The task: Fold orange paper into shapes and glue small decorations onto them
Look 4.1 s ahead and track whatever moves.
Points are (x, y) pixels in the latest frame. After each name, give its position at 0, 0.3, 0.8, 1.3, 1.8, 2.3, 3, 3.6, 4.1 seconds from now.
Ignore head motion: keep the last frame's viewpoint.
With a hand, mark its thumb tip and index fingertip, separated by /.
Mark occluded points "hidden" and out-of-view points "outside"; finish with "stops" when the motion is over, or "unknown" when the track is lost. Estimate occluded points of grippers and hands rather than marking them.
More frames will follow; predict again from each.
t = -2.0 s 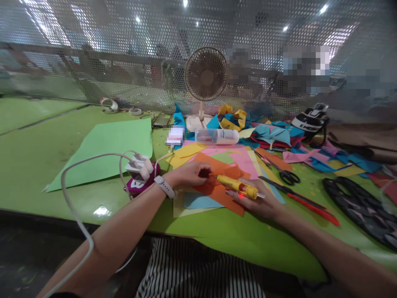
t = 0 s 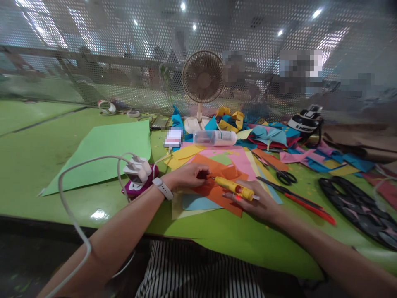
yellow hot glue gun: (234, 188) (243, 186) (352, 189) (358, 195) (365, 201) stops
metal tweezers: (261, 160) (261, 160) (261, 160) (261, 160) (264, 157) (275, 151) (264, 152) (250, 153) (237, 159)
left hand: (212, 183)/(210, 181) (210, 184)/(209, 182) (211, 182)/(211, 180) (212, 182)/(210, 177) (210, 181)/(211, 174) (212, 183)/(210, 180) (215, 175)/(214, 160) (214, 176)/(214, 162) (215, 177)/(216, 164)
right hand: (228, 196)/(235, 199) (236, 194)/(246, 195) (335, 196)/(347, 186) unknown

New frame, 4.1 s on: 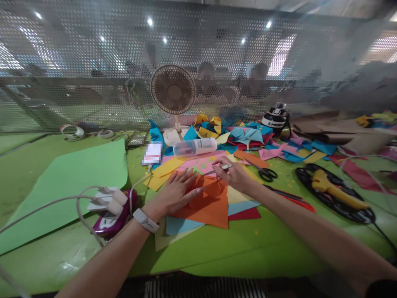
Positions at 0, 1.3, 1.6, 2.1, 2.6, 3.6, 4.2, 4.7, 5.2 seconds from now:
folded orange paper shape: (210, 188) (211, 192) (211, 191) (212, 191) (211, 190) (211, 189) (211, 190) (205, 193) (202, 197)
metal tweezers: (218, 169) (239, 158) (236, 160) (232, 162) (231, 162) (231, 163) (231, 163) (227, 184) (224, 196)
left hand: (200, 191)/(200, 176) (195, 202)/(196, 192) (194, 202)/(197, 192) (195, 202)/(197, 192) (195, 202)/(197, 191) (195, 202)/(197, 192) (196, 201)/(197, 191) (193, 177)/(197, 181) (194, 178)/(196, 190)
right hand: (216, 166)/(214, 166) (228, 159)/(228, 160) (226, 160)/(225, 161) (224, 163)/(222, 164) (223, 164)/(221, 164) (223, 165)/(221, 166) (224, 163)/(223, 164) (218, 184)/(210, 181) (218, 198)/(206, 190)

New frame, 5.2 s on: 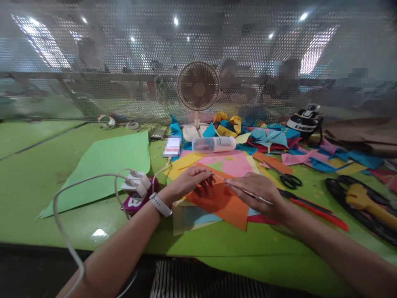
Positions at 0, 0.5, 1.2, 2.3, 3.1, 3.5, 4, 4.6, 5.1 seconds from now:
metal tweezers: (247, 192) (252, 177) (252, 171) (252, 170) (260, 170) (248, 183) (253, 186) stops
small yellow paper decoration: hidden hidden hidden (219, 175) (207, 184) (213, 188) (213, 187) stops
left hand: (214, 172)/(215, 184) (214, 172)/(214, 182) (213, 171)/(215, 181) (218, 178)/(220, 177) (211, 192)/(212, 184) (214, 196)/(212, 190) (217, 193)/(212, 190) stops
right hand: (237, 194)/(227, 185) (240, 180)/(234, 174) (243, 174)/(241, 168) (244, 169)/(240, 161) (249, 169)/(247, 161) (239, 182)/(239, 177) (244, 184)/(244, 181) stops

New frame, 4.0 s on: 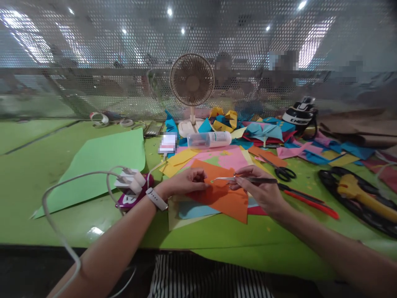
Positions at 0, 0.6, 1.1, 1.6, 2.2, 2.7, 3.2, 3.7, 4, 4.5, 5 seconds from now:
folded orange paper shape: (221, 186) (221, 190) (221, 190) (221, 190) (221, 189) (225, 185) (224, 187) (226, 183) (224, 189) (224, 191) (226, 195)
metal tweezers: (246, 180) (245, 181) (245, 180) (246, 181) (246, 182) (250, 172) (247, 173) (259, 170) (254, 176) (249, 182) (248, 182)
left hand: (211, 188)/(206, 185) (214, 188)/(208, 184) (214, 188)/(208, 185) (214, 189)/(209, 185) (215, 184)/(210, 185) (216, 189)/(209, 188) (216, 185)/(209, 189) (215, 189)/(209, 189) (216, 190)/(211, 187) (217, 192)/(211, 188) (216, 199)/(211, 195)
right hand: (237, 178)/(237, 175) (237, 179)/(237, 177) (235, 179)/(236, 178) (235, 181)/(235, 178) (235, 181)/(235, 179) (239, 172)/(233, 163) (234, 175)/(230, 168) (250, 164)/(241, 157) (256, 171)/(242, 166) (242, 180)/(234, 175) (239, 181)/(239, 178)

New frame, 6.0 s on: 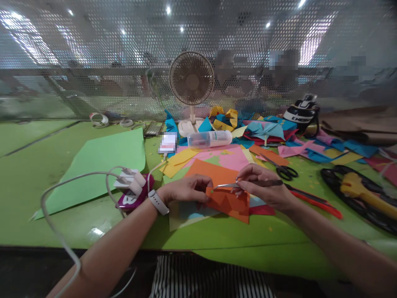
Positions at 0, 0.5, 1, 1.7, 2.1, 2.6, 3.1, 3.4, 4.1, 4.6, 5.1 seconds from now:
folded orange paper shape: (226, 199) (227, 199) (227, 208) (227, 209) (227, 207) (227, 206) (227, 205) (227, 204) (227, 204) (228, 202) (228, 200)
left hand: (214, 204)/(210, 197) (215, 202)/(210, 197) (209, 211)/(209, 203) (209, 211)/(209, 203) (210, 211)/(210, 203) (210, 210)/(209, 201) (210, 208)/(208, 200) (210, 207)/(207, 200) (211, 206)/(207, 200) (211, 205)/(206, 199) (213, 202)/(206, 197)

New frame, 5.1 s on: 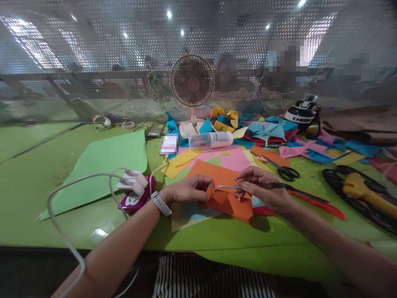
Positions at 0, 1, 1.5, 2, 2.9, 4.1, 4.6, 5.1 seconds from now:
yellow hot glue gun: (365, 194) (365, 194) (365, 194) (365, 194) (365, 194) hidden (358, 188) (360, 183)
folded orange paper shape: (230, 201) (230, 201) (230, 201) (230, 201) (227, 191) (222, 188) stops
metal tweezers: (249, 186) (250, 186) (250, 186) (250, 186) (251, 171) (233, 173) stops
left hand: (214, 203)/(208, 198) (216, 197)/(208, 194) (215, 195)/(209, 194) (218, 193)/(209, 193) (217, 192)/(209, 190) (209, 197)/(209, 182) stops
right hand: (240, 184)/(238, 180) (240, 183)/(238, 180) (241, 183)/(239, 179) (241, 183)/(239, 179) (243, 171)/(239, 167) unknown

